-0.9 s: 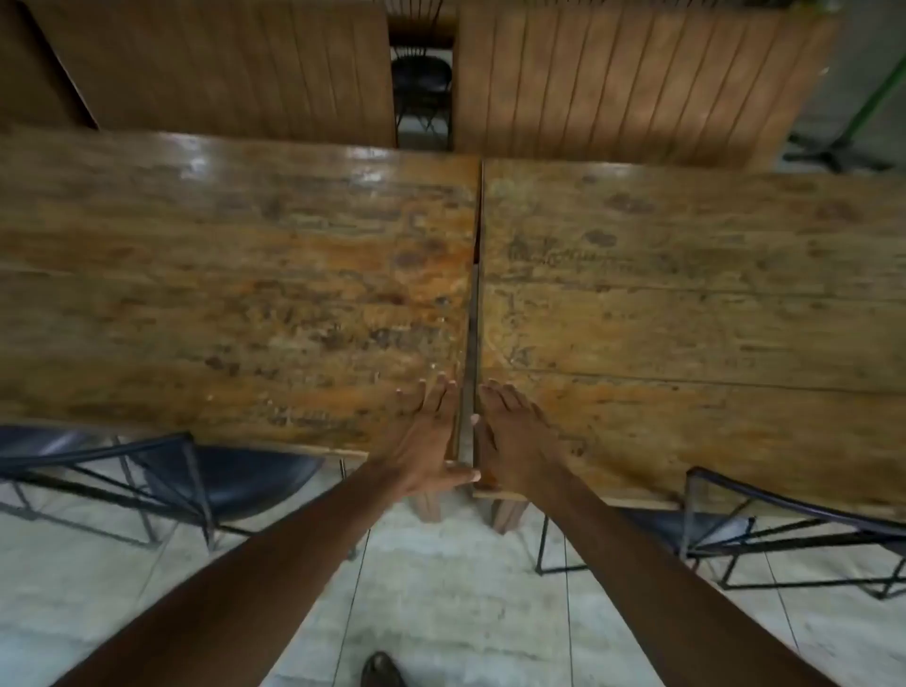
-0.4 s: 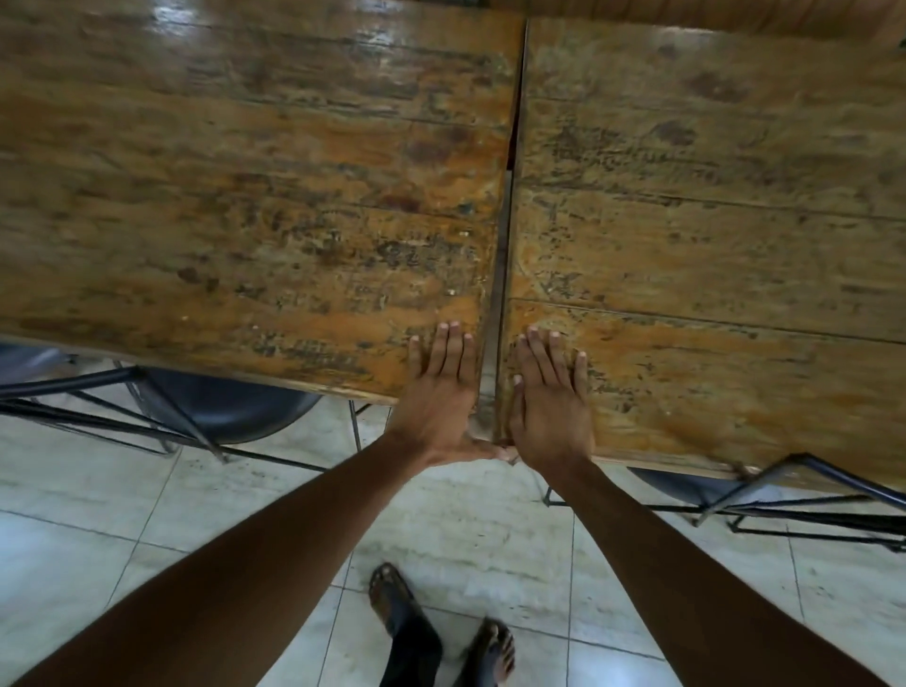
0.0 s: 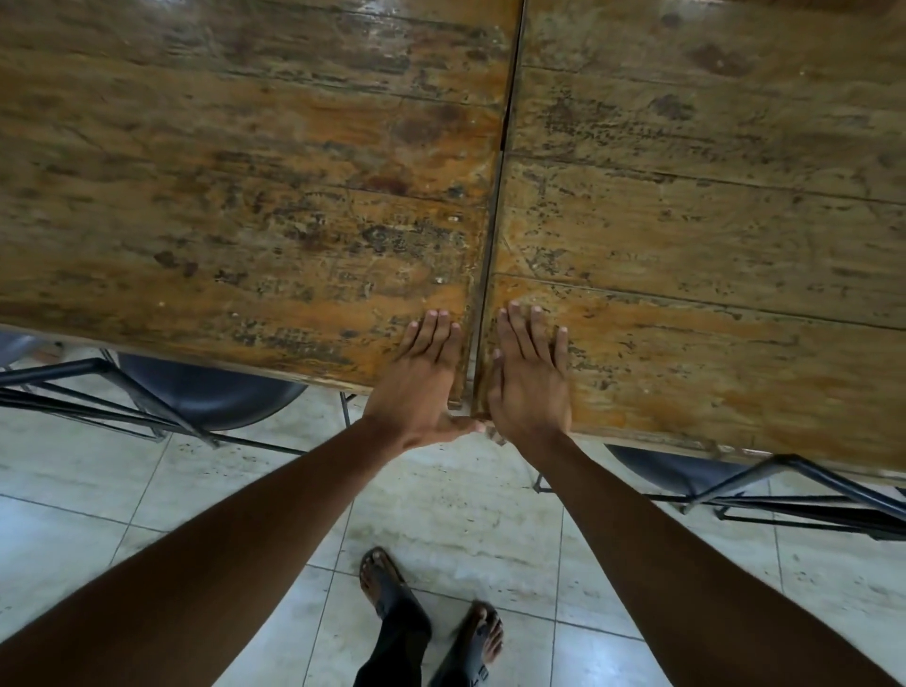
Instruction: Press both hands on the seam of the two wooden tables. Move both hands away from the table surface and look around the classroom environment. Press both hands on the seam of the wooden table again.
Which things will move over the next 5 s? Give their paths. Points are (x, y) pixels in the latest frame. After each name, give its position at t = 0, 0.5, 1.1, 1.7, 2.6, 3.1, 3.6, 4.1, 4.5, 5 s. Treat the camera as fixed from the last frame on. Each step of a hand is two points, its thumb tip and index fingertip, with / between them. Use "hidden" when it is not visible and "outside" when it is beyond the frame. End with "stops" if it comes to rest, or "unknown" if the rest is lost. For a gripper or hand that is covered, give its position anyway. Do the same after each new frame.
yellowish-brown wooden table with scribbles: (736, 210) (729, 198) (812, 221) (812, 221) hidden hidden hidden hidden hidden hidden
left hand: (494, 422)/(453, 321) (483, 408)/(451, 322) (450, 427)/(457, 318) outside outside outside outside outside outside outside
right hand: (501, 352)/(508, 310) (495, 339)/(502, 296) (481, 345)/(490, 301) outside outside outside outside outside outside outside

